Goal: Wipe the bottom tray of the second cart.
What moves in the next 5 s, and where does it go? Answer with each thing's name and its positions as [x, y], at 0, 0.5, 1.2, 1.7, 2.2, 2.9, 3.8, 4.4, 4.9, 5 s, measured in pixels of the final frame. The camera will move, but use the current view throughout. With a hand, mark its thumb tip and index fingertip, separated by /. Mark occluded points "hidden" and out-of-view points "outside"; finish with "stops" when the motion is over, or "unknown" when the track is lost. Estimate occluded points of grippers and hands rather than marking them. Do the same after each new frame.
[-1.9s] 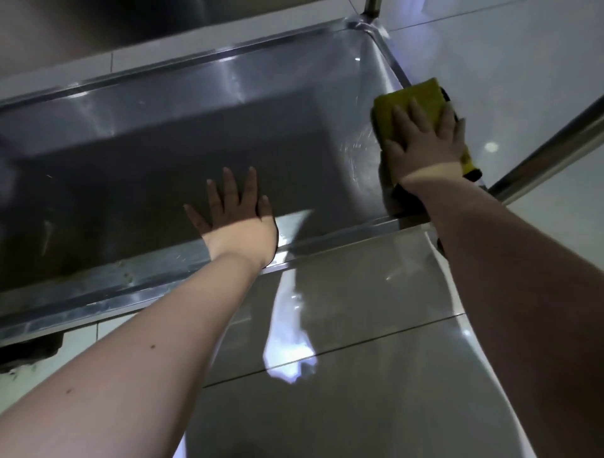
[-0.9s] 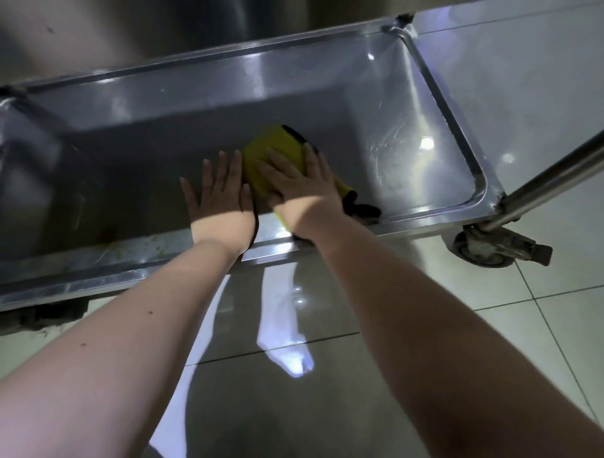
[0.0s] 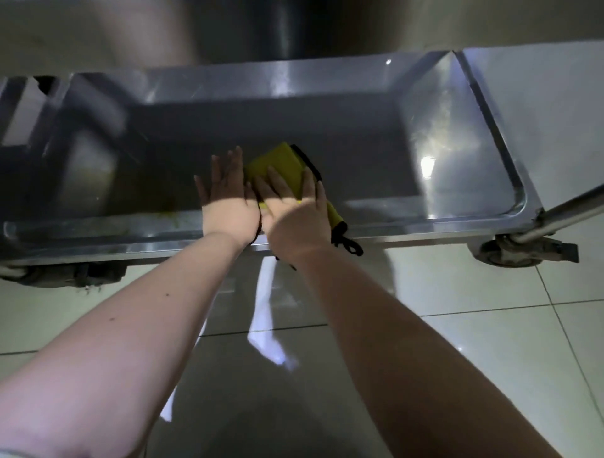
yellow cleaning cloth with black trim: [293, 194] [432, 182] [255, 180] [195, 183] [140, 179] [154, 188] [59, 228] [44, 229] [175, 191] [110, 197]
left hand: [243, 184]/[234, 143] [258, 178]/[252, 147] [287, 185]/[272, 153] [222, 186]/[219, 157] [163, 180]/[157, 151] [182, 197]/[183, 164] [88, 230]/[87, 200] [71, 229]/[67, 203] [192, 203]/[194, 172] [132, 208]/[132, 176]
right hand: [264, 216]/[255, 185] [403, 180]/[420, 153] [295, 181]/[293, 152] [291, 185]/[294, 156] [297, 184]/[299, 156] [194, 191]/[198, 160] [200, 191]/[203, 161] [198, 192]/[201, 161] [217, 187]/[219, 157] [215, 186]/[216, 156]

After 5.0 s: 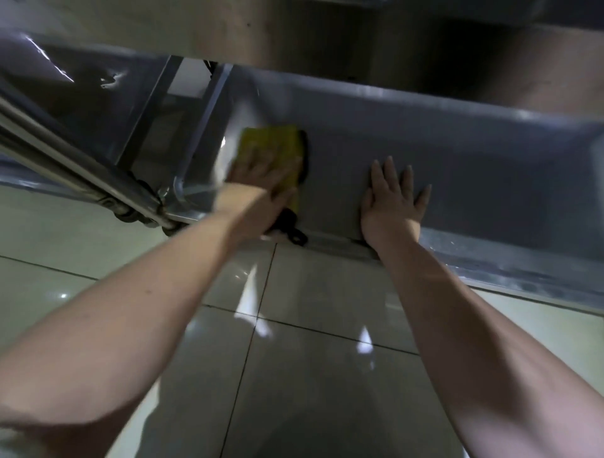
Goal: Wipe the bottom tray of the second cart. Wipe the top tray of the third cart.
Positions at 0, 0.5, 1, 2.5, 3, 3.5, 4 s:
yellow cleaning cloth with black trim: [269, 175] [221, 169] [499, 236] hidden hidden hidden hidden
left hand: [289, 191]/[291, 158] [251, 179]/[246, 147] [515, 280]/[524, 231] unknown
right hand: [371, 190]/[377, 159] [455, 234]/[471, 200] [542, 218]/[544, 195] unknown

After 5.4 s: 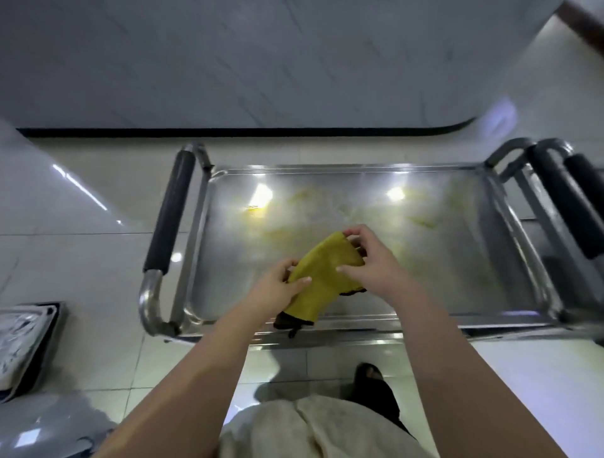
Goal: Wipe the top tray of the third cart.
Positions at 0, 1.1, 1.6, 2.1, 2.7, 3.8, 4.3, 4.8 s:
yellow cleaning cloth with black trim: [323, 277] [491, 279] [438, 272] [427, 270] [440, 253] [491, 231] [397, 217] [496, 207]
left hand: [311, 278]/[311, 269] [400, 278]/[391, 256] [387, 285]/[383, 259] [379, 261]/[373, 241] [370, 264]/[366, 240] [373, 233]/[368, 214] [374, 227]/[362, 207] [376, 222]/[370, 202]
right hand: [334, 263]/[339, 236] [465, 279]/[466, 257] [414, 275]/[416, 252] [408, 278]/[405, 254] [417, 254]/[421, 232] [471, 221]/[473, 206] [377, 224]/[369, 208] [474, 199]/[481, 184]

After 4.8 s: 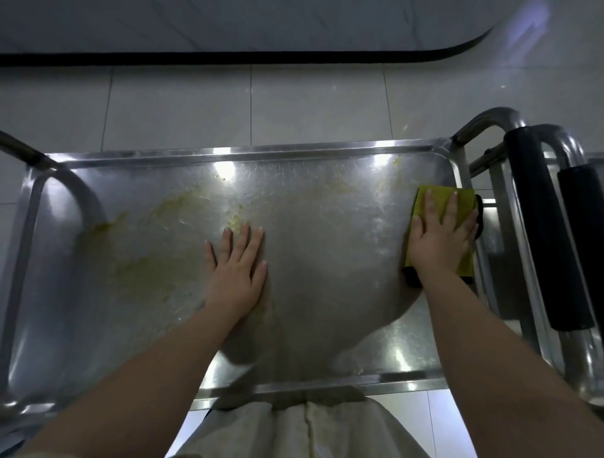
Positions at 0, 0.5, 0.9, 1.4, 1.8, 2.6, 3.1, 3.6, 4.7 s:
yellow cleaning cloth with black trim: [443, 233] [407, 221] [338, 197] [343, 179] [308, 203] [315, 345] [327, 242] [345, 225] [379, 178]
left hand: [263, 260]/[259, 227] [267, 206]/[262, 177] [266, 205]/[259, 176] [261, 202]/[255, 174] [256, 203]/[249, 174] [254, 255]/[252, 226] [257, 256]/[254, 227] [257, 253]/[259, 224] [308, 241]/[304, 213]
right hand: [415, 218]/[430, 193] [381, 204]/[396, 182] [312, 195]/[310, 168] [315, 173]/[316, 145] [279, 208]/[273, 184] [301, 375]/[277, 360] [314, 266]/[294, 249] [329, 247]/[311, 226] [362, 191]/[346, 174]

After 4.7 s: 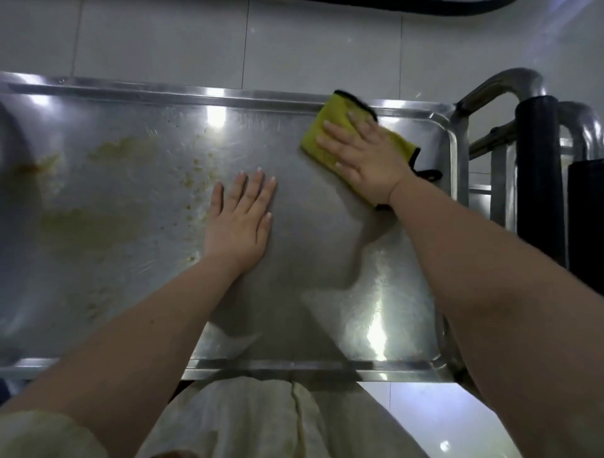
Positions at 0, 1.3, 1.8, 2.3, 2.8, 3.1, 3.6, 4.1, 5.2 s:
yellow cleaning cloth with black trim: [359, 148] [429, 182] [424, 341] [362, 338] [90, 308] [196, 308] [93, 253] [253, 265] [230, 190]
left hand: [267, 214]/[267, 180] [266, 214]/[270, 179] [240, 218]/[246, 185] [75, 262]/[83, 226] [29, 247]/[37, 213] [21, 249]/[22, 213] [13, 247]/[20, 210] [14, 253]/[11, 214] [25, 178]/[24, 142]
right hand: [337, 162]/[322, 139] [403, 174]/[413, 143] [391, 334]/[405, 301] [335, 319]/[354, 290] [54, 321]/[46, 284] [174, 292]/[193, 261] [63, 264]/[55, 226] [229, 244]/[254, 218] [205, 177]/[223, 147]

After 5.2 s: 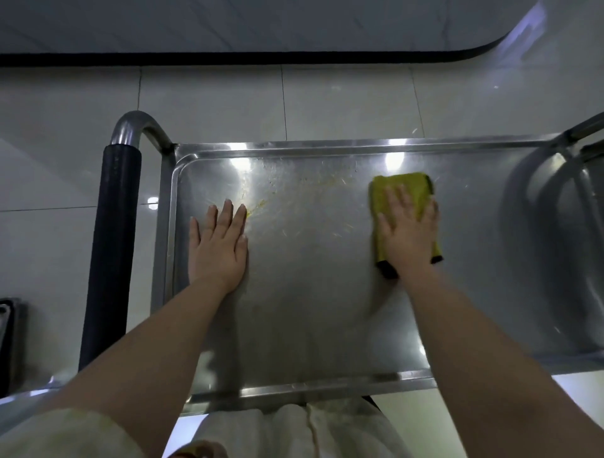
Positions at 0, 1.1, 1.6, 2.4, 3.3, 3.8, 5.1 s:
yellow cleaning cloth with black trim: [405, 222] [427, 179] [280, 154] [309, 347] [343, 330] [365, 180] [421, 318]
left hand: [240, 234]/[237, 205] [250, 217]/[242, 190] [246, 216]/[236, 188] [257, 241]/[246, 208] [259, 237]/[248, 206] [299, 232]/[296, 204] [308, 226]/[305, 199]
right hand: [381, 214]/[391, 188] [406, 168]/[418, 147] [255, 161]/[246, 131] [321, 372]/[293, 379] [359, 354]/[330, 358] [348, 195]/[333, 174] [417, 348]/[393, 333]

